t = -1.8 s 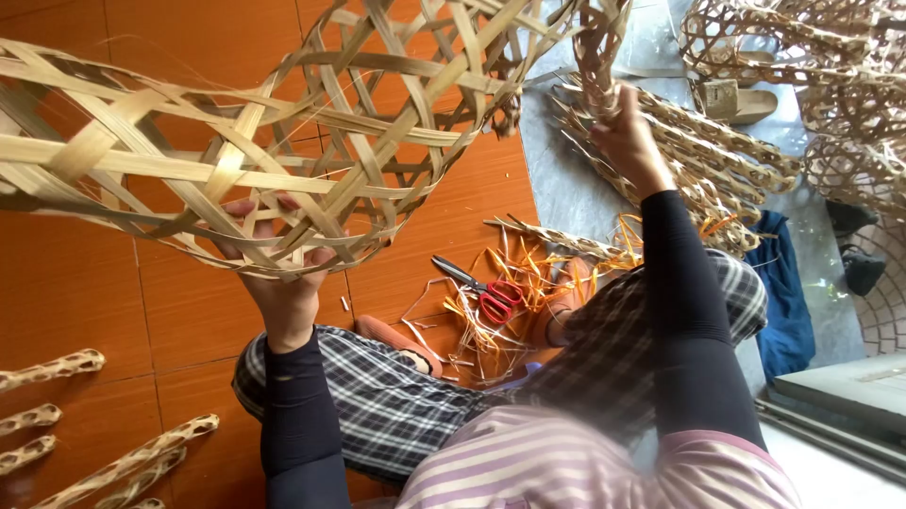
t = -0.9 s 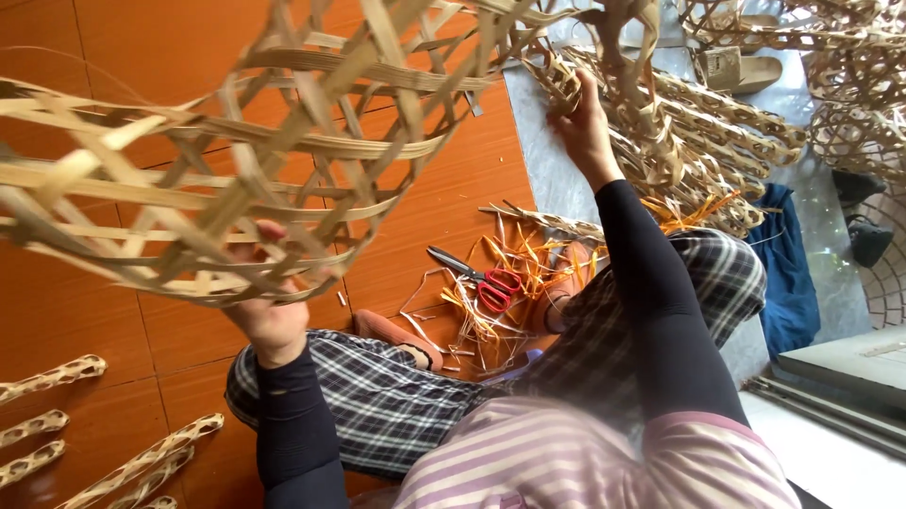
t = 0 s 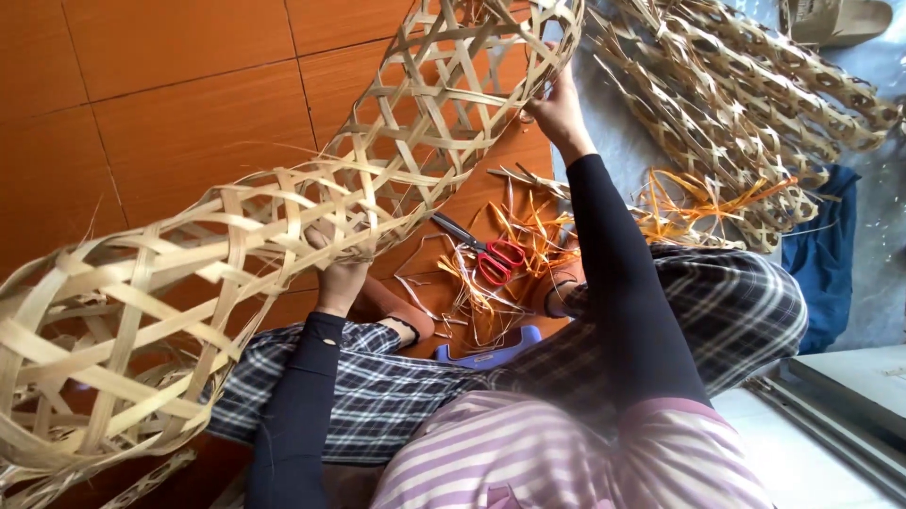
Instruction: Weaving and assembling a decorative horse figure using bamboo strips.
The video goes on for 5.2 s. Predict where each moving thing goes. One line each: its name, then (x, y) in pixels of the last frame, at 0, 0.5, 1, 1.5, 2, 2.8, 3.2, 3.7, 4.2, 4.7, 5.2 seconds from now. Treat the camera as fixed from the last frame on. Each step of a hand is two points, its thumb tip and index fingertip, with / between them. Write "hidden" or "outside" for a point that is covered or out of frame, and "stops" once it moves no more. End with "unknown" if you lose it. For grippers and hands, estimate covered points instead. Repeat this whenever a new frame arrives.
woven bamboo horse figure: (418, 127) (399, 135) (316, 131) (251, 160) (307, 123) (334, 124) (341, 129) (298, 140) (318, 142) (336, 157) (347, 124)
woven bamboo leg tube: (563, 194) (563, 194) (619, 205) (641, 144) (489, 378) (518, 322) (455, 260) (451, 250) (422, 241) (422, 215) (427, 192)
left hand: (369, 240)/(337, 229) (369, 247)/(362, 240) (349, 212)/(280, 181) (314, 205)/(235, 190) (353, 202)/(276, 178) (397, 208)/(317, 194) (386, 205)/(312, 191) (360, 193)/(277, 187) (383, 198)/(301, 187) (392, 174)/(314, 168) (377, 170)/(336, 158)
right hand: (529, 101)/(547, 39) (540, 164)/(543, 151) (535, 160)/(536, 143) (763, 41)/(756, 34) (460, 224)/(450, 197) (427, 208)/(431, 186) (438, 219)/(434, 183) (426, 202)/(428, 171) (408, 204)/(408, 167) (397, 181)/(393, 150) (409, 165)/(414, 141)

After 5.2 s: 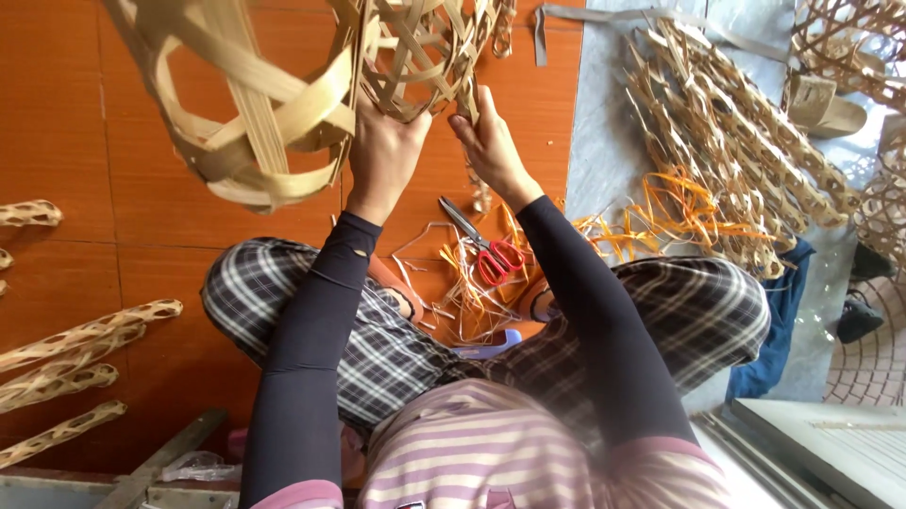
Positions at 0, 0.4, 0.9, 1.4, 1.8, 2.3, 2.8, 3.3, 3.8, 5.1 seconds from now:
woven bamboo horse figure: (411, 49) (426, 45) (407, 23) (493, 96) (496, 100) (504, 106) (504, 106) (498, 108) (498, 108) (507, 121)
woven bamboo leg tube: (473, 134) (475, 140) (473, 142) (468, 203) (478, 224) (477, 232) stops
red-handled scissors: (484, 247) (484, 247) (484, 247) (484, 247) (484, 247) (484, 247) (484, 247) (512, 189) (538, 181) (538, 181)
white tying strip: hidden hidden hidden hidden hidden (539, 213) (532, 205) (595, 163) (554, 125) (462, 216)
tangle of orange and white strips: (488, 280) (488, 280) (488, 280) (488, 280) (488, 280) (488, 280) (488, 280) (538, 209) (545, 205) (545, 205)
left hand: (422, 110)/(383, 88) (429, 123)/(423, 111) (412, 87)/(360, 58) (429, 149)/(402, 137) (454, 149)/(442, 156) (414, 153)/(416, 153) (424, 150)/(426, 150) (440, 186)/(441, 172) (438, 186)/(442, 170) (441, 174)/(442, 180)
right hand: (453, 115)/(463, 94) (453, 122)/(462, 95) (447, 157)/(469, 100) (457, 205)/(468, 189) (465, 203)/(467, 195) (471, 226)/(470, 221) (537, 210)/(539, 211) (700, 101)/(716, 71) (589, 117)/(588, 115) (472, 177)/(468, 167)

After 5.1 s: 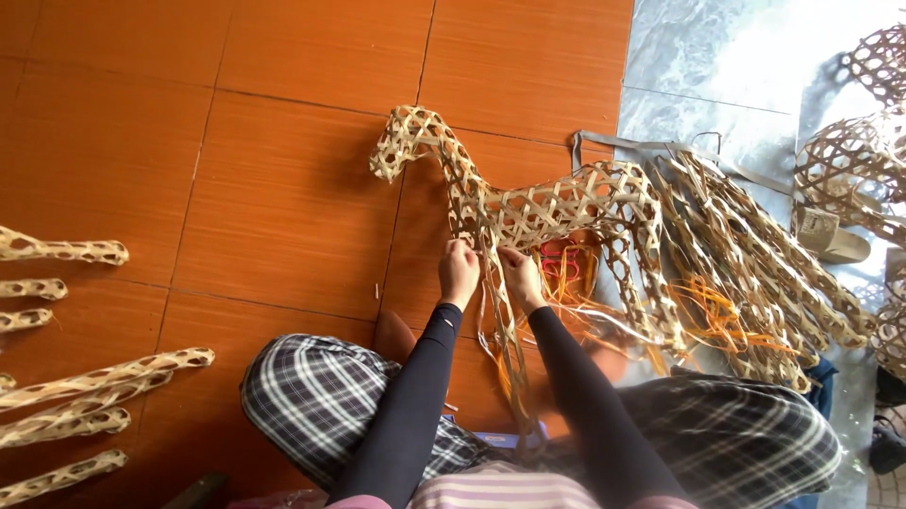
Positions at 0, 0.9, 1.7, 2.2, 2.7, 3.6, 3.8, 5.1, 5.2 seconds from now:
woven bamboo leg tube: (503, 311) (510, 343) (508, 334) (514, 309) stops
white tying strip: (484, 290) (490, 292) (493, 281) (477, 261) (488, 269) (492, 254) stops
left hand: (470, 249)/(470, 254) (496, 259)/(497, 259) (476, 252)/(481, 250) (478, 245)/(475, 256) (484, 255)/(487, 251) (491, 248)/(493, 247) (489, 244)/(492, 243) (486, 255)/(486, 261) (487, 259)/(488, 266)
right hand: (498, 254)/(496, 245) (495, 256)/(487, 250) (491, 251)/(489, 250) (501, 247)/(501, 249) (491, 250)/(494, 248) (496, 249)/(486, 233) (491, 256)/(491, 247) (502, 227)/(512, 233) (500, 226)/(511, 228)

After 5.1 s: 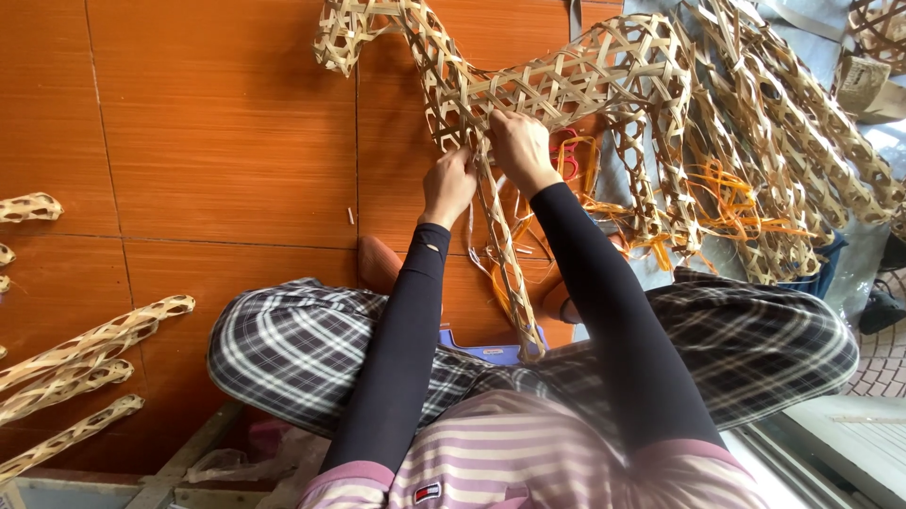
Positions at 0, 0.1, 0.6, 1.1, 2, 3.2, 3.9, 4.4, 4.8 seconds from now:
red-handled scissors: (562, 153) (562, 153) (562, 153) (551, 174) (619, 229) (527, 194) (552, 255) (530, 313) (530, 313)
white tying strip: (473, 167) (474, 166) (473, 163) (494, 144) (520, 127) (535, 180) (517, 181) (515, 186) (514, 232)
left hand: (468, 163)/(469, 169) (470, 167)/(472, 175) (456, 137)/(465, 143) (463, 132)/(464, 137) (498, 129)/(503, 134) (531, 144)/(539, 146) (467, 122)/(499, 140) (443, 142)/(467, 134) (493, 232)/(492, 225)
right hand: (483, 127)/(496, 132) (481, 125)/(494, 126) (483, 140)/(479, 141) (542, 188)/(547, 148) (605, 254)/(637, 230) (516, 184)/(531, 162) (556, 224)/(564, 217) (512, 241)/(503, 239) (520, 243)/(501, 242)

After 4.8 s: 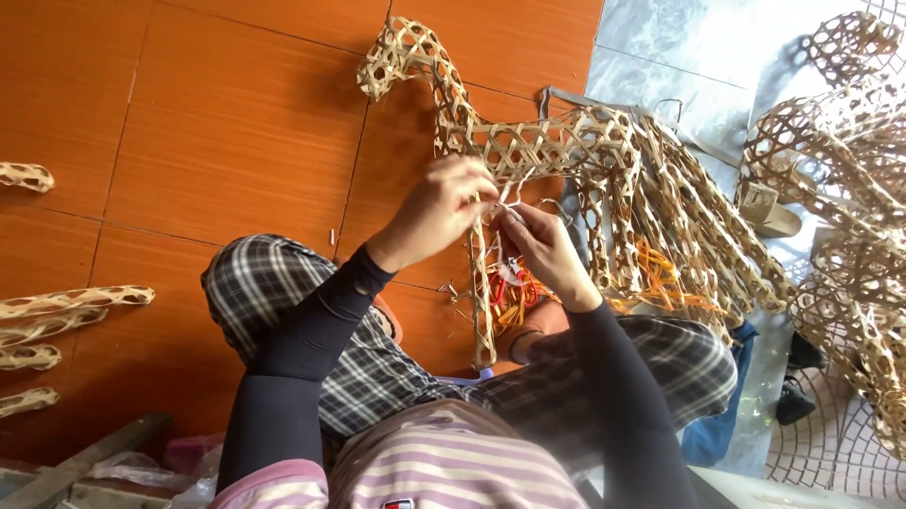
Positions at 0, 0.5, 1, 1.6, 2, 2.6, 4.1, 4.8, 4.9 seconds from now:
woven bamboo horse figure: (517, 148) (517, 148) (517, 148) (517, 148) (517, 148) (517, 148) (517, 148) (526, 159) (527, 164)
white tying strip: (504, 205) (510, 200) (509, 198) (494, 197) (492, 197) (514, 209) (613, 240) (610, 220) (603, 229)
left hand: (489, 199)/(489, 190) (497, 212)/(492, 205) (498, 194)/(510, 201) (484, 168)/(500, 173) (490, 161)/(495, 177) (498, 200)/(496, 216) (410, 114)/(417, 119) (450, 151)/(448, 148) (452, 147)/(449, 141)
right hand: (507, 218)/(490, 220) (508, 219)/(507, 204) (498, 227)/(492, 213) (496, 225)/(495, 234) (489, 231)/(490, 239) (536, 215)/(539, 227) (582, 254)/(588, 275) (629, 242)/(624, 236) (625, 244)/(620, 236)

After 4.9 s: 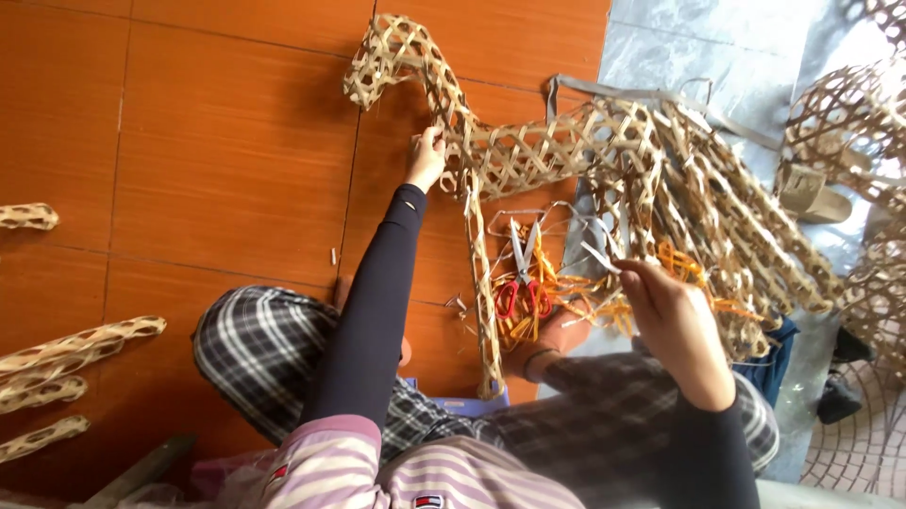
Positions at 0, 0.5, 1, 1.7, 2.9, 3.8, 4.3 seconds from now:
woven bamboo horse figure: (527, 153) (565, 77) (556, 102) (566, 119) (570, 138) (588, 155) (573, 157)
woven bamboo leg tube: (480, 276) (477, 221) (449, 237) (459, 242) (464, 247) (494, 276) (530, 305)
white tying strip: (600, 254) (565, 230) (525, 193) (495, 186) (508, 191) (495, 195) (485, 195)
left hand: (444, 139)/(440, 133) (463, 49)/(465, 56) (467, 147)/(458, 136) (474, 150)/(456, 129) (480, 154)/(482, 140) (485, 187)/(502, 167) (477, 199)/(482, 184)
right hand: (625, 275)/(620, 262) (569, 266)/(566, 243) (493, 212)/(500, 162) (473, 209)/(484, 154) (535, 204)/(535, 193) (506, 194)/(489, 181) (496, 197)/(483, 184)

